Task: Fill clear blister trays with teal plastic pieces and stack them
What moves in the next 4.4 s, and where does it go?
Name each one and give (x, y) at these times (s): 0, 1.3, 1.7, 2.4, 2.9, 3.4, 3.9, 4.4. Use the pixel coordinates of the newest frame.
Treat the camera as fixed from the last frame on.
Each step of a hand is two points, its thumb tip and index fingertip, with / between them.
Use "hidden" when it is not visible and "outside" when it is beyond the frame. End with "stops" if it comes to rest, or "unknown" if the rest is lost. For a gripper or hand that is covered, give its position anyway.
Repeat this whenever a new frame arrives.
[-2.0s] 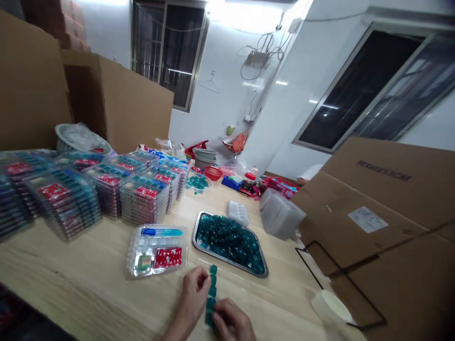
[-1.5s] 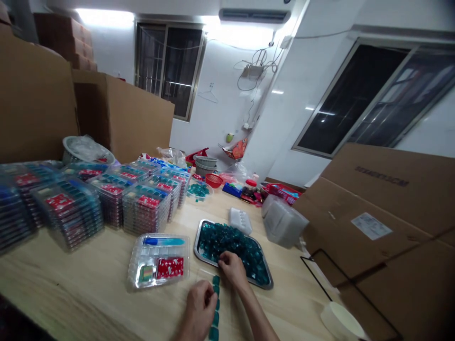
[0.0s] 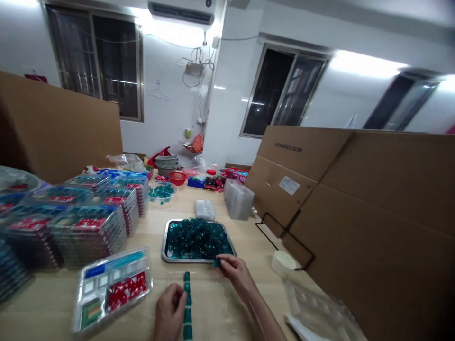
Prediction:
teal plastic piece: (218, 261) (216, 271) (215, 270) (214, 272) (211, 272) (217, 276) (212, 274) (212, 274)
teal plastic piece: hidden hidden hidden hidden hidden hidden (227, 258) (222, 272)
right hand: (220, 262)/(217, 258) (222, 272)/(217, 270) (222, 269)/(219, 269) (226, 265)/(222, 265) (225, 264)/(222, 264) (225, 276)/(221, 276) (234, 262)/(227, 253) (229, 272)/(224, 270)

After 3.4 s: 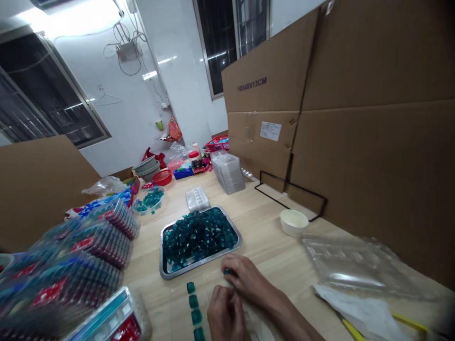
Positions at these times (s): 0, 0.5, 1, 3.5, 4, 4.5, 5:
teal plastic piece: hidden (232, 246) (228, 268) (220, 288) stops
left hand: (236, 292)/(241, 305) (230, 296)/(236, 304) (216, 301)/(222, 298) (223, 301)/(226, 280) unknown
right hand: (230, 274)/(225, 277) (237, 250)/(226, 244) (233, 269)/(226, 268) (215, 220)/(218, 227) unknown

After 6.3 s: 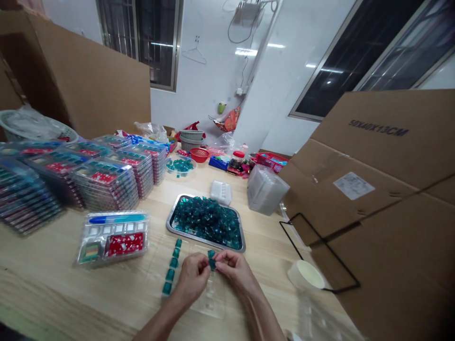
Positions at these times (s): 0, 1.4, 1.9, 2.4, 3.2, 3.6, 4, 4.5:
teal plastic piece: hidden hidden hidden hidden hidden (220, 265) (211, 276) (208, 280)

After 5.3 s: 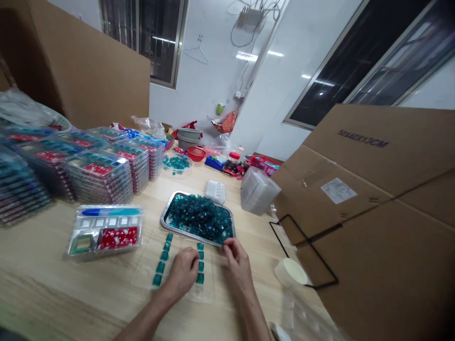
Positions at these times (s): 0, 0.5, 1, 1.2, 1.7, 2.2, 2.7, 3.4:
teal plastic piece: hidden (200, 282) (203, 285) (200, 285) (202, 280) (198, 283) (207, 256) (203, 258)
right hand: (225, 245)/(223, 244) (211, 288)/(199, 291) (216, 289)/(204, 287) (214, 287)/(202, 286) (212, 287)/(203, 285) (209, 288)/(200, 289) (211, 257)/(211, 254) (205, 259)/(206, 254)

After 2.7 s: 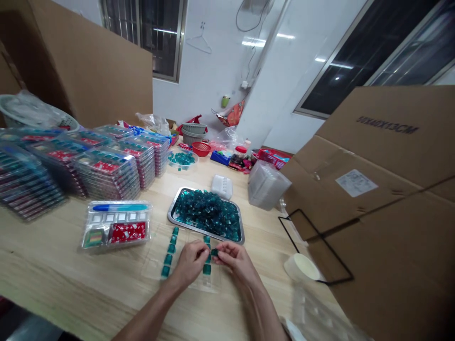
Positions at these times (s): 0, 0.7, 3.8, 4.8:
clear blister tray for teal pieces: (171, 250) (171, 250) (148, 262) (75, 217)
kit tray with blue pen and red packet: (117, 224) (117, 224) (117, 224) (76, 226)
right hand: (217, 253)/(218, 250) (212, 255)/(213, 250) (169, 265)/(169, 257) (102, 214)/(121, 208)

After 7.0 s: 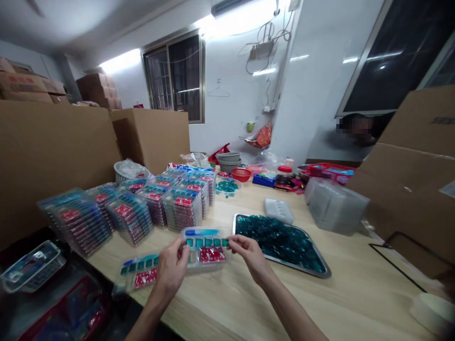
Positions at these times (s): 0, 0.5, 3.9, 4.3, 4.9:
clear blister tray for teal pieces: (208, 243) (204, 240) (136, 262) stops
kit tray with blue pen and red packet: (203, 248) (204, 247) (136, 268) stops
stack of clear blister trays: (279, 210) (279, 210) (336, 224) (265, 322) (249, 339)
left hand: (187, 246)/(189, 250) (183, 242)/(186, 246) (217, 310)/(216, 293) (241, 302)/(221, 276) (244, 293)/(227, 273)
right hand: (227, 242)/(225, 243) (221, 236)/(220, 239) (346, 235)/(335, 229) outside/(269, 311) (267, 335)/(260, 334)

